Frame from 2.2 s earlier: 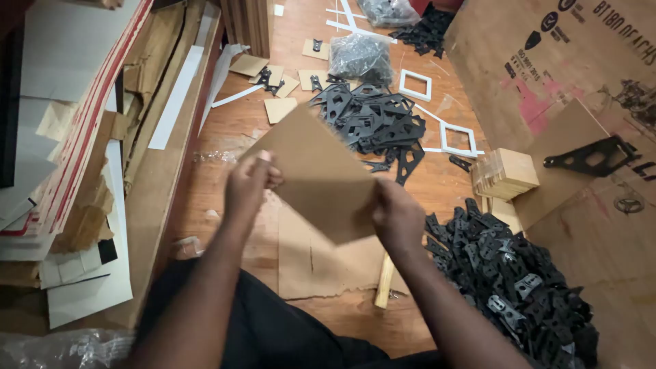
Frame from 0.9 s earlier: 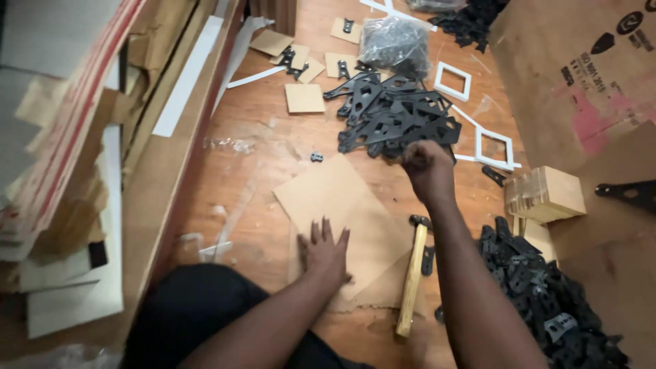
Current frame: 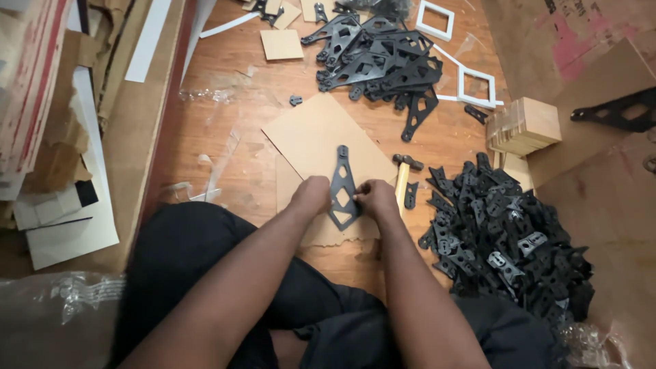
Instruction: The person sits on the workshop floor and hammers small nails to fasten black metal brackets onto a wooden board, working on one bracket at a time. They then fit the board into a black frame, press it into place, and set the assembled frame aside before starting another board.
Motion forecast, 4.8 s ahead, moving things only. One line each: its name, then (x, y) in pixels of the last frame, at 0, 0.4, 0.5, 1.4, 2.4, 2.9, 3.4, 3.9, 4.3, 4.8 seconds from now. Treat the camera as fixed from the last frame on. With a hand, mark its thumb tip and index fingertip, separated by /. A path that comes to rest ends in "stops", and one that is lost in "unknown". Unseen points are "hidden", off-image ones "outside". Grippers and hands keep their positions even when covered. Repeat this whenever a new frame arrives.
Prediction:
long black bracket with cutouts: (343, 191) (339, 190) (340, 192) (341, 189) (341, 192) (342, 192) (342, 192) (342, 189) (343, 186) (333, 163)
left hand: (328, 201)/(324, 195) (321, 197)/(321, 191) (321, 196)/(321, 191) (325, 196)/(321, 190) (320, 198)/(321, 194) (322, 198)/(323, 194) (322, 198)/(322, 195) (335, 200)/(340, 193) (336, 209)/(342, 193) (342, 197)/(340, 198)
right hand: (355, 198)/(359, 193) (354, 194)/(355, 189) (356, 199)/(358, 194) (356, 199)/(358, 197) (356, 202)/(357, 199) (356, 201)/(359, 199) (357, 200)/(358, 199) (354, 201)/(358, 198) (354, 201)/(357, 198) (371, 133)/(377, 137)

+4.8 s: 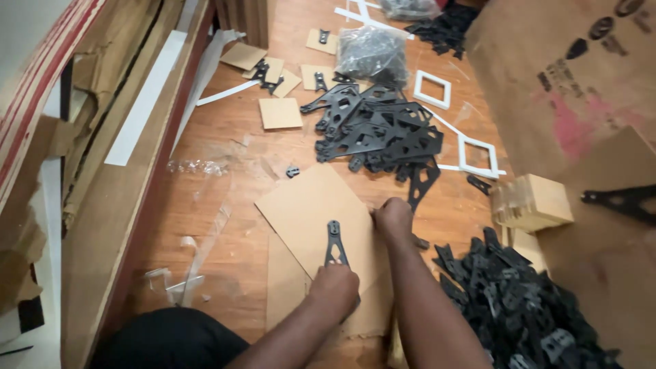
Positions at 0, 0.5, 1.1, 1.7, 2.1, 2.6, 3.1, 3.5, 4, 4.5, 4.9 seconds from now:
brown wooden board: (323, 231) (323, 231) (323, 231) (323, 231) (323, 231) (331, 212) (333, 226) (330, 242) (327, 236) stops
long black bracket with cutouts: (336, 258) (332, 255) (333, 260) (343, 271) (347, 272) (344, 264) (344, 264) (344, 264) (337, 285) stops
left hand: (346, 290)/(344, 289) (348, 292)/(345, 284) (354, 289)/(351, 281) (342, 276)/(345, 275) (337, 266)/(339, 263) (302, 249)/(298, 221) (314, 264)/(315, 258) (313, 273)/(315, 276) (329, 277)/(322, 266) stops
right hand: (374, 211)/(381, 214) (348, 211)/(345, 213) (378, 212)/(370, 213) (364, 332)/(373, 321) (358, 303)/(370, 299) (359, 301)/(382, 254) (367, 301)/(372, 268) (373, 303)/(369, 294) (351, 283)/(361, 279) (351, 288)/(361, 285) (351, 286)/(361, 284)

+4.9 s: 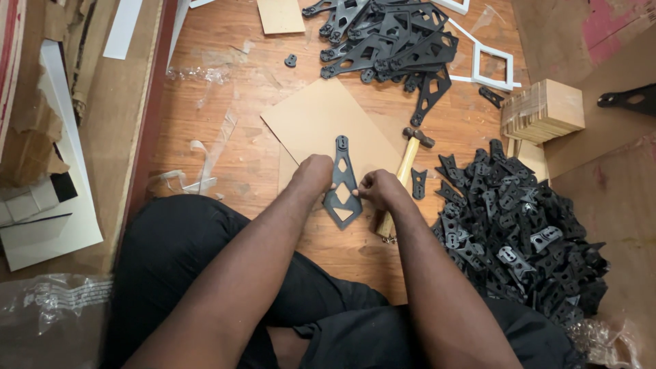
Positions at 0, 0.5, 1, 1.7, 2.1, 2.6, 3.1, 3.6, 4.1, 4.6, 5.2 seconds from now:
long black bracket with cutouts: (342, 186) (343, 187) (342, 188) (341, 188) (342, 180) (336, 167) (332, 164) (333, 165) (336, 175) (338, 183) (336, 182)
wooden-handled hammer: (405, 171) (405, 171) (405, 171) (405, 171) (405, 171) (405, 171) (405, 171) (405, 171) (398, 180) (383, 123) (397, 128)
left hand: (332, 186)/(326, 176) (333, 188)/(325, 178) (332, 185)/(325, 174) (333, 191)/(335, 188) (336, 192)/(338, 176) (340, 196)/(340, 183) (344, 196)/(340, 186) (341, 198)/(338, 183) (339, 204)/(335, 191) (339, 197)/(339, 175) (339, 198)/(337, 172)
right hand: (353, 194)/(363, 194) (354, 195)/(364, 194) (354, 193)/(363, 193) (370, 172)/(367, 172) (352, 154)/(353, 158) (350, 136)/(353, 131) (340, 134)/(348, 128) (338, 132)/(346, 129) (381, 188)/(404, 190) (371, 158)/(372, 167) (374, 164)/(385, 161)

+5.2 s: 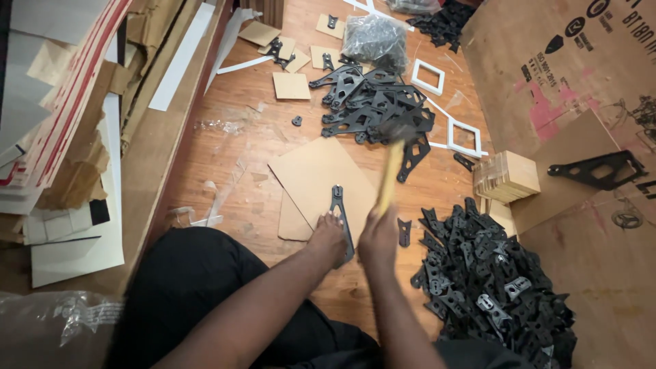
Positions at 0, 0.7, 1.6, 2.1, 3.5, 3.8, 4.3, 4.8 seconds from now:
wooden-handled hammer: (390, 179) (378, 191) (400, 223) (403, 226) (403, 226) (403, 226) (394, 190) (404, 170)
left hand: (340, 239)/(338, 216) (340, 243)/(341, 219) (335, 228)/(337, 228) (327, 227)/(328, 225) (335, 232)/(329, 222) stops
right hand: (373, 208)/(382, 206) (373, 217)/(383, 220) (362, 263)/(374, 267) (364, 259)/(365, 262) (340, 193)/(347, 197) (367, 188)/(372, 203) (389, 212)/(393, 222) (387, 205)/(384, 209)

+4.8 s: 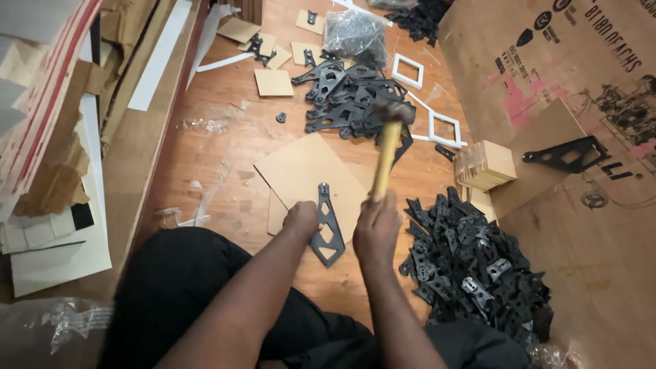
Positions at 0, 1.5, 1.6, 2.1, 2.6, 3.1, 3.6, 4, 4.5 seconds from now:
wooden-handled hammer: (385, 162) (375, 206) (375, 206) (375, 206) (371, 204) (338, 217) (369, 189) (362, 207) (353, 197)
right hand: (370, 196)/(367, 201) (328, 188)/(329, 190) (328, 189)/(331, 191) (326, 187)/(335, 190) (365, 219)/(381, 219) (345, 233)/(344, 240) (366, 214)/(364, 220) (358, 225)/(352, 239) (348, 224)/(347, 231)

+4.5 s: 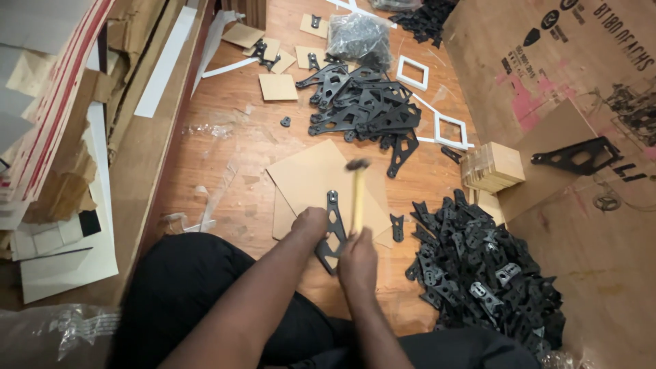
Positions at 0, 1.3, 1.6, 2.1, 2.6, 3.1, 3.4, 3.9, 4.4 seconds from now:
brown wooden board: (329, 202) (329, 202) (329, 202) (329, 202) (327, 208) (339, 166) (346, 167) (336, 210) (336, 210)
long black bracket with cutouts: (332, 235) (332, 236) (334, 237) (332, 237) (326, 243) (319, 234) (312, 227) (312, 217) (326, 227)
wooden-handled hammer: (358, 205) (344, 215) (367, 198) (416, 200) (400, 203) stops
left hand: (326, 235)/(321, 225) (326, 231)/(323, 227) (326, 235)/(323, 225) (322, 236)/(319, 227) (295, 232)/(287, 210) (326, 213)/(316, 202) (323, 216)/(302, 199) (322, 205)/(318, 198) (349, 211)/(339, 211)
right hand: (353, 230)/(352, 237) (347, 233)/(353, 245) (359, 226)/(364, 232) (411, 213)/(422, 215) (365, 220)/(382, 211) (382, 186)/(382, 177) (392, 186)/(392, 179) (373, 194)/(378, 188) (365, 194)/(361, 209)

